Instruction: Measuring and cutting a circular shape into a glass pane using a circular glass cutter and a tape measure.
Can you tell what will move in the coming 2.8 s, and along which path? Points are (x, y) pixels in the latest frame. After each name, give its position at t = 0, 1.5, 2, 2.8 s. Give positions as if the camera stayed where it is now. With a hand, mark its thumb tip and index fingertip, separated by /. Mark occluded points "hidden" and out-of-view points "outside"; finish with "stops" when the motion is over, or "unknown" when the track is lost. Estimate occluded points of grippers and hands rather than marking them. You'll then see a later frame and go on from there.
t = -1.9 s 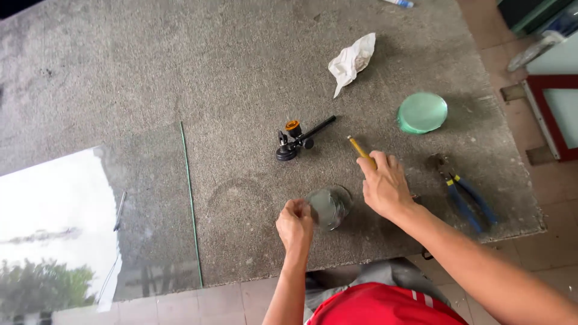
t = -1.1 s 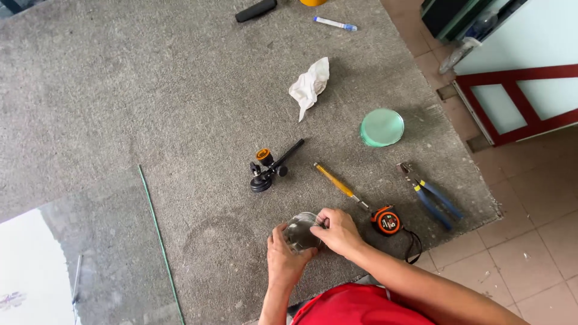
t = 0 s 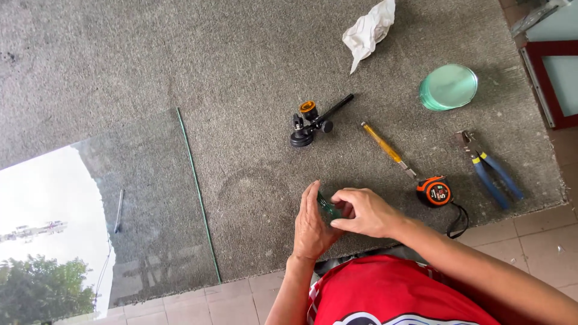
round glass disc: (327, 209) (455, 87) (445, 90) (445, 90)
left hand: (346, 222)/(319, 183) (357, 229)/(342, 202) (376, 222)/(360, 191) (245, 293)/(236, 284)
right hand: (334, 224)/(333, 206) (456, 115)/(454, 69) (436, 127)/(433, 61) (371, 213)/(368, 197)

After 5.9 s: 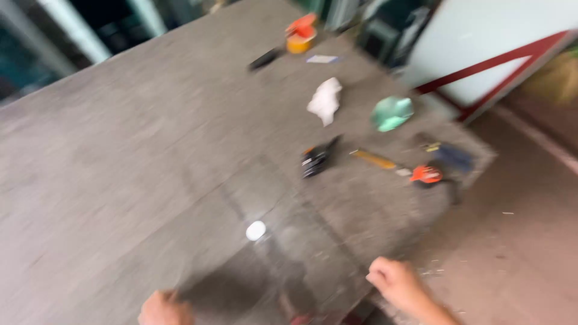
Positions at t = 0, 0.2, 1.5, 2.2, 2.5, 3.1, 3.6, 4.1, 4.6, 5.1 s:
black circular glass cutter with orange cap: (318, 157) (318, 157) (301, 188) (271, 174) (271, 173) (266, 166) (264, 164) (257, 164) (266, 165) (275, 170)
thin pen-like stick with blue tip: hidden (172, 288) (173, 301) stops
right hand: (371, 275)/(376, 278) (362, 218)/(363, 224) (317, 185)/(314, 180) (290, 150)/(290, 149) (286, 142)/(285, 135) (257, 139)/(254, 132) (249, 139)/(246, 132) (238, 140)/(234, 133) (258, 133)/(258, 124) (296, 146)/(296, 142)

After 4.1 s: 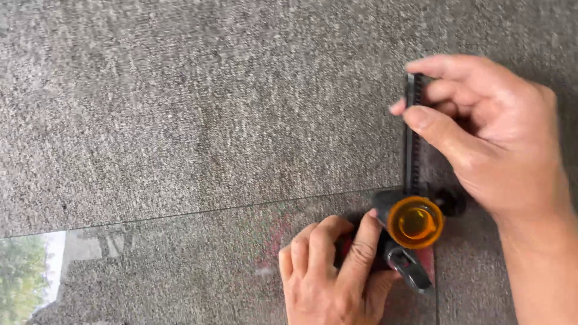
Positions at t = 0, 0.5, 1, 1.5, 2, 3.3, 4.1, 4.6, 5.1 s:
black circular glass cutter with orange cap: (408, 221) (434, 240) (441, 252) (437, 253) (419, 265) (452, 256) (401, 244) (384, 213) (431, 161)
thin pen-like stick with blue tip: outside outside outside outside outside outside hidden hidden (164, 281)
left hand: (404, 270)/(372, 211) (417, 273)/(378, 217) (422, 282)/(384, 215) (415, 274)/(391, 217) (411, 275)/(392, 216) outside/(342, 318) unknown
right hand: (404, 108)/(409, 71) (498, 138)/(529, 102) (546, 226)/(558, 212) (532, 254)/(539, 242) outside/(455, 280) outside outside outside outside

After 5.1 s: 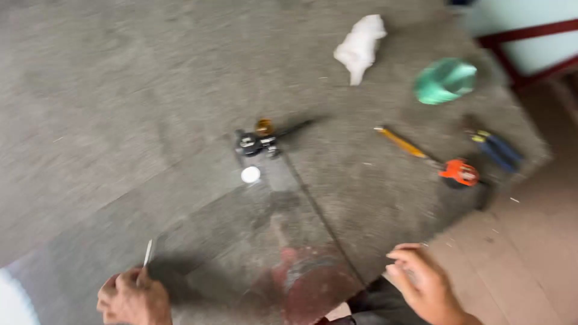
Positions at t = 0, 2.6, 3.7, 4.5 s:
thin pen-like stick with blue tip: (147, 254) hidden (294, 155) (238, 162)
left hand: (146, 276)/(141, 276) (359, 242)/(320, 239) (219, 243)/(179, 260) (178, 231)/(140, 244)
right hand: (396, 267)/(394, 256) (486, 156)/(481, 152) (311, 160)/(311, 164) (256, 185)/(260, 188)

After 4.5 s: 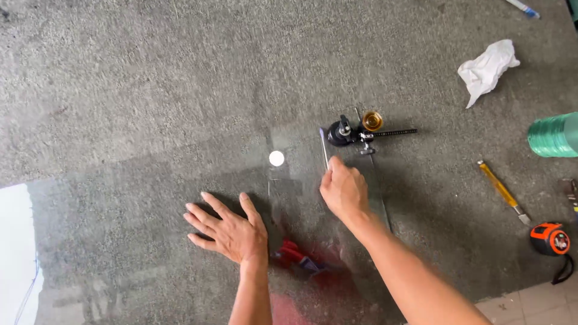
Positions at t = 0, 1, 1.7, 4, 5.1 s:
black circular glass cutter with orange cap: (361, 132) (361, 132) (361, 132) (357, 152) (345, 147)
thin pen-like stick with blue tip: (324, 149) (375, 95) (338, 158) (299, 196) (299, 196)
left hand: (246, 198)/(206, 197) (244, 192)/(204, 191) (243, 194)/(203, 193) (250, 188)/(213, 186) (251, 190)/(203, 193)
right hand: (331, 178)/(332, 182) (405, 99)/(398, 100) (355, 182)/(354, 194) (397, 117)/(403, 119) (344, 154)/(343, 141)

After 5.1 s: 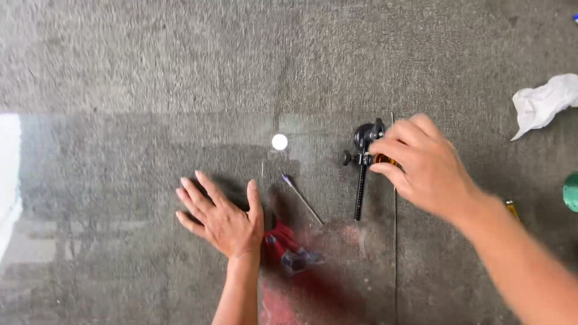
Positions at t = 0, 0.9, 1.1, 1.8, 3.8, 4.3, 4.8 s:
yellow-handled pencil glass cutter: (512, 211) (512, 211) (512, 211) hidden hidden (530, 244) (434, 190)
black circular glass cutter with orange cap: (368, 157) (362, 134) (374, 120) (388, 137) outside (303, 155) (226, 172)
left hand: (253, 183)/(197, 174) (254, 182)/(198, 176) (255, 181)/(198, 175) (257, 183)/(199, 174) (516, 258)/(497, 230) (313, 177)/(303, 166) (240, 193)/(225, 186)
right hand: (371, 169)/(373, 153) (333, 134)/(349, 84) (361, 102)/(395, 68) (403, 132)/(443, 122) outside (521, 262)/(534, 257) (432, 206)/(437, 197)

